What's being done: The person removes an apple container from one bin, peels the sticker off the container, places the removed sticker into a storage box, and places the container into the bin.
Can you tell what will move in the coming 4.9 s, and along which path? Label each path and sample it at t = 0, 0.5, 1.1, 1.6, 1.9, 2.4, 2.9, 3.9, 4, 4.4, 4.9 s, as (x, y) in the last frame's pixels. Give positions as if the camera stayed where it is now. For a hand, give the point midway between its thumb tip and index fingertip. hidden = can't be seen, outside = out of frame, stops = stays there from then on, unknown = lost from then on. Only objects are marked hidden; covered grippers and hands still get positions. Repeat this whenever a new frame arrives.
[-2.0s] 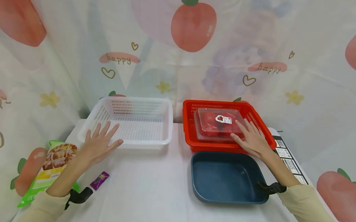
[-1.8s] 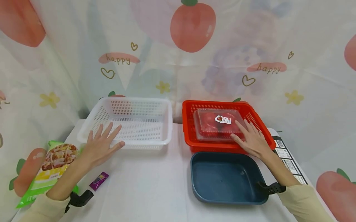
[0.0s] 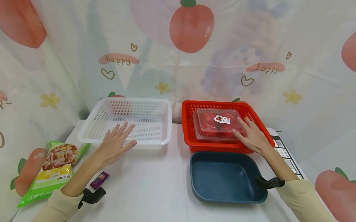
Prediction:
left hand: (142, 133) (149, 133) (161, 133) (165, 134) (168, 134) (181, 135) (195, 138) (198, 132) stops

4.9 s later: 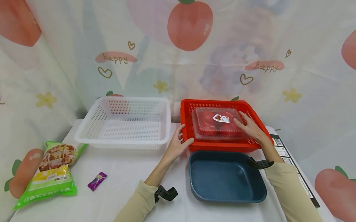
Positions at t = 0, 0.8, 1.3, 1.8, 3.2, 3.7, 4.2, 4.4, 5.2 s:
clear plastic apple container: (218, 123) (218, 123) (218, 123) (218, 123) (222, 123) (222, 123) (224, 121) (224, 120) (228, 116)
white fruit label sticker: (221, 118) (221, 118) (221, 118) (221, 119) (224, 118) (224, 118) (226, 115) (227, 115) (231, 111)
right hand: (242, 117) (241, 119) (241, 118) (241, 118) (246, 116) (247, 115) (249, 113) (249, 113) (256, 110)

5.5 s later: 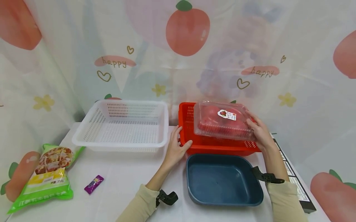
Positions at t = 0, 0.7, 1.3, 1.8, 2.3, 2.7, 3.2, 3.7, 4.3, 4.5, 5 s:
clear plastic apple container: (224, 120) (228, 120) (228, 122) (228, 123) (226, 124) (221, 125) (212, 126) (205, 127) (195, 131) (189, 133) (179, 139)
white fruit label sticker: (227, 115) (233, 114) (233, 115) (232, 117) (230, 117) (224, 119) (214, 120) (208, 121) (198, 124) (193, 126) (182, 131)
left hand: (193, 133) (193, 133) (193, 133) (193, 132) (192, 121) (200, 116) (194, 116) (188, 118) (177, 123) (171, 125) (158, 131)
right hand: (253, 114) (259, 115) (261, 117) (260, 117) (258, 117) (252, 118) (242, 119) (235, 121) (225, 127) (221, 130) (211, 137)

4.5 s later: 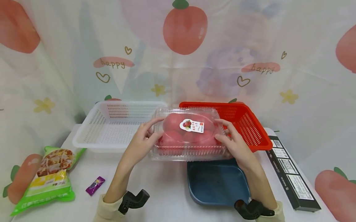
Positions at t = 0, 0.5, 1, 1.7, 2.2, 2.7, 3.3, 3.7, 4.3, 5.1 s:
clear plastic apple container: (189, 133) (179, 139) (165, 152) (159, 160) (154, 165) (150, 173) (148, 177) (147, 179) stops
white fruit label sticker: (192, 126) (182, 131) (168, 144) (163, 154) (159, 159) (155, 166) (152, 171) (150, 172) stops
left hand: (170, 126) (157, 132) (145, 146) (141, 154) (138, 158) (132, 165) (129, 169) (129, 170) (129, 173) (129, 174)
right hand: (221, 129) (211, 136) (198, 149) (193, 159) (189, 161) (186, 165) (180, 172) (178, 172) (175, 174) (175, 174)

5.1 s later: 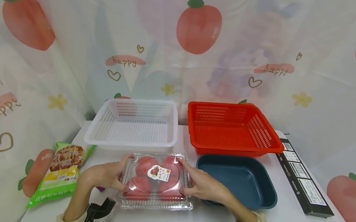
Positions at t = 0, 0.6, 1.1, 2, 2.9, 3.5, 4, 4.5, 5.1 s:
left hand: (140, 172) (139, 172) (140, 172) (148, 163) (147, 159) stops
right hand: (185, 174) (184, 175) (184, 174) (184, 171) (153, 173) (153, 174) (155, 173) stops

